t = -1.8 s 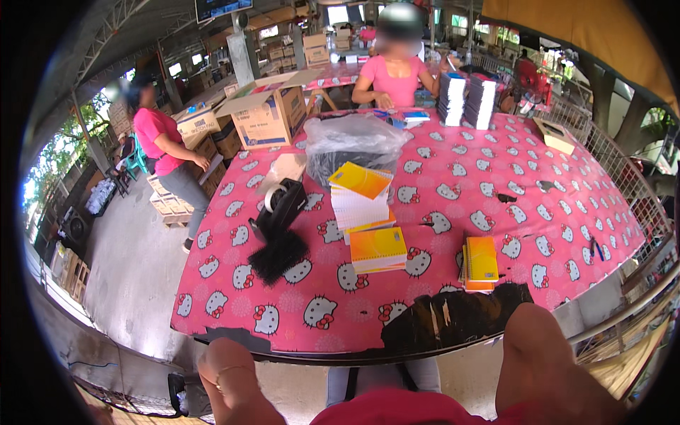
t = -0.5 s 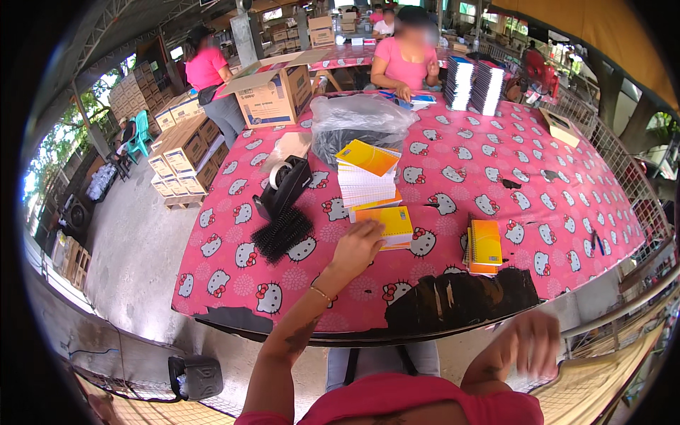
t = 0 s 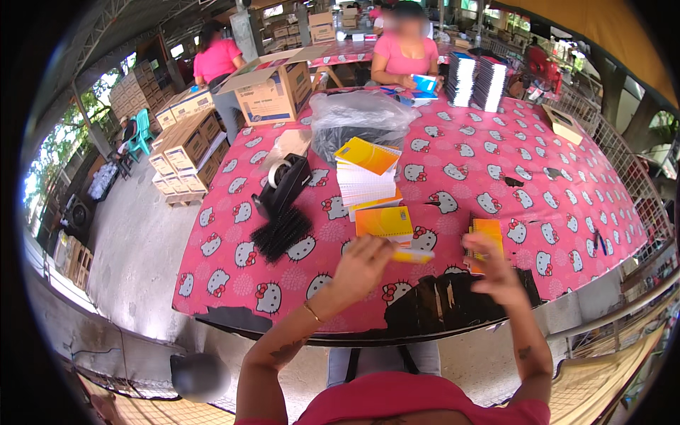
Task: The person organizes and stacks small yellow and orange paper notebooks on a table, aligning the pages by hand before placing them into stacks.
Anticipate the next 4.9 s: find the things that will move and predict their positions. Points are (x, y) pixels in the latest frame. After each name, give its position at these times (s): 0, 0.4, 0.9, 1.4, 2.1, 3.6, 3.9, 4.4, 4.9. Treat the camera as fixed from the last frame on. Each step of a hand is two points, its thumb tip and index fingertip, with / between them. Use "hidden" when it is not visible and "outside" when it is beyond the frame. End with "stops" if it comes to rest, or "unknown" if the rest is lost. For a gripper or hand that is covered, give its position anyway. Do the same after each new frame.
yellow-orange notebook: (404, 255) (400, 281) (396, 282) (392, 280) (397, 283) (400, 287) (397, 285) (393, 273) (385, 272)
black spiral binding coil: hidden hidden hidden (340, 276) (347, 265) hidden (362, 276) (372, 265) (379, 261)
left hand: (387, 262)/(397, 248) (309, 231)/(303, 224) (310, 237)/(307, 229) (356, 280)/(355, 270) (377, 285)/(368, 257) (404, 302)/(397, 276) (400, 299)/(394, 269) (409, 299)/(395, 254) (413, 299)/(409, 267)
right hand: (482, 299)/(485, 255) (408, 286)/(408, 276) (401, 289)/(398, 277) (398, 287)/(393, 273) (403, 286)/(397, 274) (395, 294)/(390, 283) (395, 293)/(390, 282) (392, 282)/(387, 265) (395, 281)/(391, 269)

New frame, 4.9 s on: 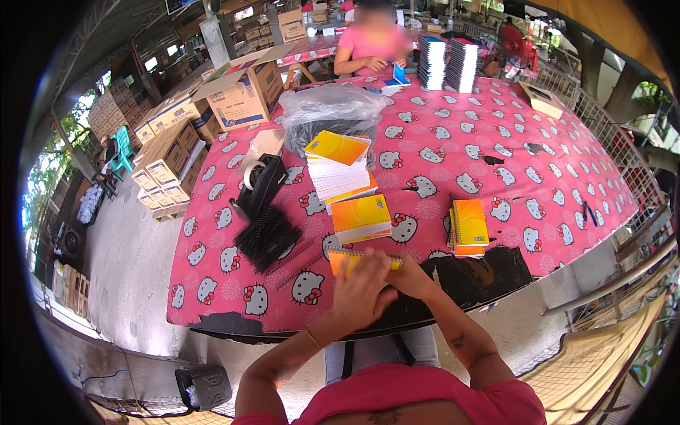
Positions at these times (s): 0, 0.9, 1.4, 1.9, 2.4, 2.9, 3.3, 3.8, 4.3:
yellow-orange notebook: (363, 263) (387, 265) (392, 277) (432, 256) (474, 229) stops
yellow-orange notebook: (360, 215) (360, 215) (360, 215) (360, 215) (362, 215) (365, 210) (363, 209) (388, 254) (381, 271)
black spiral binding coil: (356, 253) (386, 259) (391, 267) (453, 257) hidden hidden hidden hidden hidden
left hand: (395, 288)/(386, 256) (389, 267)/(388, 258) (390, 273)/(390, 263) (392, 237)/(393, 221) (358, 238)/(363, 225) (361, 221)/(362, 217) (357, 213)/(356, 209) (381, 266)/(386, 249) (352, 274)/(353, 257)
right hand: (375, 272)/(371, 260) (402, 266)/(398, 256) (402, 270)/(406, 265) (443, 245)/(448, 224) (431, 237)/(443, 208) (388, 241)/(396, 218) (390, 221)/(390, 202) (399, 251)/(415, 234) (393, 275)/(397, 261)

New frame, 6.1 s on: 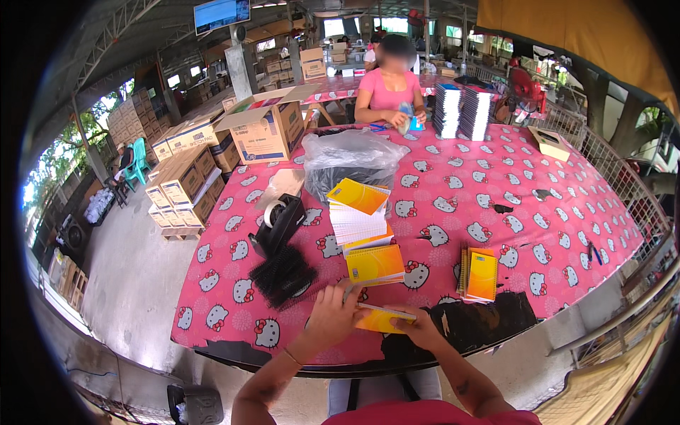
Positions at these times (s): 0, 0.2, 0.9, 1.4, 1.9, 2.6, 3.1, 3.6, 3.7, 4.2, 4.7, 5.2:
yellow-orange notebook: (382, 320) (385, 318) (390, 320) (383, 311) (376, 317) (385, 315) (387, 315) (389, 320) (386, 318) (477, 266) (484, 271) (484, 271)
yellow-orange notebook: (375, 263) (375, 263) (375, 263) (375, 263) (375, 263) (375, 263) (375, 263) (375, 263) (375, 263) (375, 263) (370, 274) (387, 257)
black spiral binding coil: (342, 300) (347, 297) (378, 305) (376, 303) (370, 312) (383, 312) (388, 310) (422, 290) (429, 286) (458, 266) (470, 270) (470, 270)
left hand: (364, 312)/(359, 288) (378, 318)/(358, 285) (398, 346)/(381, 311) (403, 346)/(390, 310) (404, 345)/(392, 312) (387, 315)/(387, 304) (393, 314)/(392, 308) (387, 319)/(390, 310) (390, 318)/(397, 307) (359, 291)/(354, 281) (364, 282)/(362, 278) (383, 280)/(386, 264)
right hand: (393, 319)/(387, 307) (390, 319)/(385, 305) (394, 326)/(388, 313) (392, 318)/(386, 307) (386, 324)/(379, 314) (381, 322)/(376, 309) (406, 318)/(401, 306) (394, 314)/(402, 307) (395, 316)/(397, 304) (450, 280)/(466, 253) (399, 282)/(404, 274) (372, 322)/(372, 297)

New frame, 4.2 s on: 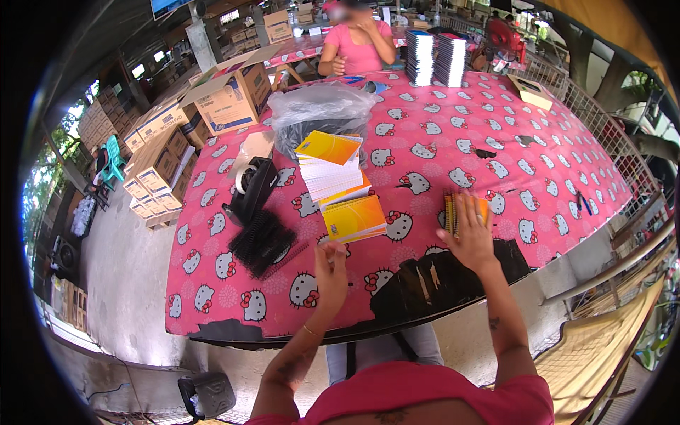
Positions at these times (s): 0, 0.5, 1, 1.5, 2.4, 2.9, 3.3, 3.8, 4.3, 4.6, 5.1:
yellow-orange notebook: (354, 218) (356, 228) (372, 209) (368, 210) (386, 259) (380, 259) (381, 264) (379, 272) (382, 265) (382, 269) (372, 264)
black spiral binding coil: (447, 215) (461, 218) stops
black spiral binding coil: hidden hidden hidden hidden (286, 251) (327, 262) (329, 257) (332, 262) (341, 253) (351, 257) (355, 255)
left hand: (345, 248)/(339, 237) (349, 238)/(348, 234) (369, 233)/(371, 217) (359, 224)/(361, 217) (307, 250)/(306, 239) (343, 261)/(341, 249) (345, 262)/(344, 249) (353, 272)/(349, 252) (378, 288)/(355, 253) (382, 281)/(354, 244) (383, 296)/(365, 263)
right hand: (440, 230)/(455, 200) (386, 235)/(391, 225) (363, 279)/(360, 253) (394, 242)/(407, 216) (393, 261)/(390, 249) (390, 263)/(382, 252) (390, 267)/(382, 256) (391, 272)/(383, 260) (384, 269)/(378, 253) (381, 273)/(372, 258) (381, 269)/(371, 255)

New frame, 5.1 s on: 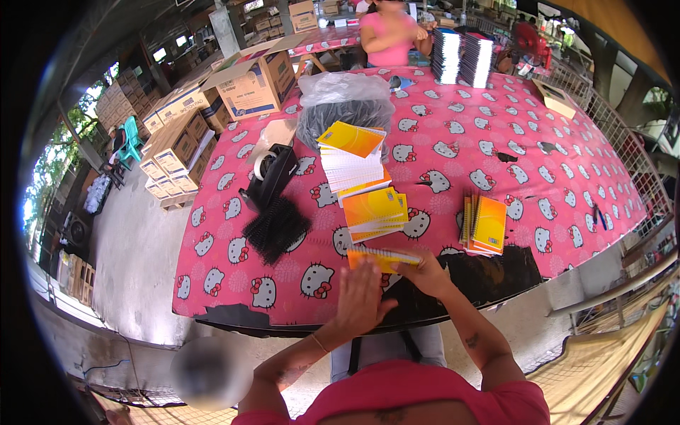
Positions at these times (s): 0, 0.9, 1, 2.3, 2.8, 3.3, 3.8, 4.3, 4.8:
yellow-orange notebook: (384, 260) (377, 266) (372, 268) (441, 229) (487, 217) stops
yellow-orange notebook: (373, 206) (373, 206) (373, 206) (373, 206) (384, 230) (389, 262) stops
black spiral binding coil: (368, 251) (363, 260) (362, 261) (459, 239) (502, 220) stops
black spiral binding coil: hidden hidden hidden hidden hidden (288, 233) (306, 249) (336, 257) (345, 246)
left hand: (392, 294)/(377, 259) (403, 290)/(386, 252) (399, 296)/(390, 263) (417, 251)/(419, 235) (374, 249)/(380, 232) (301, 233)/(293, 226) (327, 248)/(324, 238) (349, 259)/(349, 250) (379, 277)/(358, 244)
right hand: (392, 266)/(383, 251) (382, 277)/(377, 269) (382, 274)/(378, 267) (433, 252)/(447, 229) (452, 239)/(472, 200) (395, 267)/(396, 252) (397, 266)/(391, 253) (396, 267)/(389, 256) (393, 262)/(387, 248)

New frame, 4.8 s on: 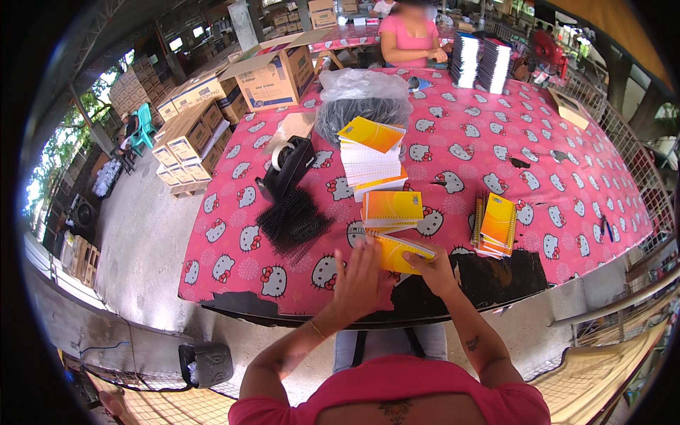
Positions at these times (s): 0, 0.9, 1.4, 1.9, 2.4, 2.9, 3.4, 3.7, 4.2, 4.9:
yellow-orange notebook: (404, 255) (397, 262) (397, 258) (388, 256) (390, 254) (406, 261) (407, 261) (407, 266) (502, 204) (501, 219)
yellow-orange notebook: (394, 205) (394, 205) (394, 205) (394, 205) (394, 205) (394, 205) (394, 205) (394, 205) (396, 204) (399, 260)
black spiral binding coil: (359, 240) (371, 250) (373, 251) (377, 245) (385, 244) (404, 254) (406, 255) (438, 235) (487, 202) (486, 215)
left hand: (390, 272)/(372, 238) (402, 274)/(377, 234) (398, 267)/(391, 237) (415, 284)/(400, 240) (418, 273)/(411, 241) (407, 261)/(407, 249) (409, 260)/(409, 252) (406, 265)/(407, 254) (390, 227)/(396, 214) (372, 260)/(364, 236)
right hand: (405, 258)/(400, 244) (394, 262)/(388, 247) (400, 267)/(393, 255) (397, 266)/(391, 251) (400, 260)/(393, 250) (424, 261)/(419, 249) (423, 259)/(419, 254) (417, 256)/(423, 253) (482, 234)/(492, 210) (405, 268)/(409, 253)

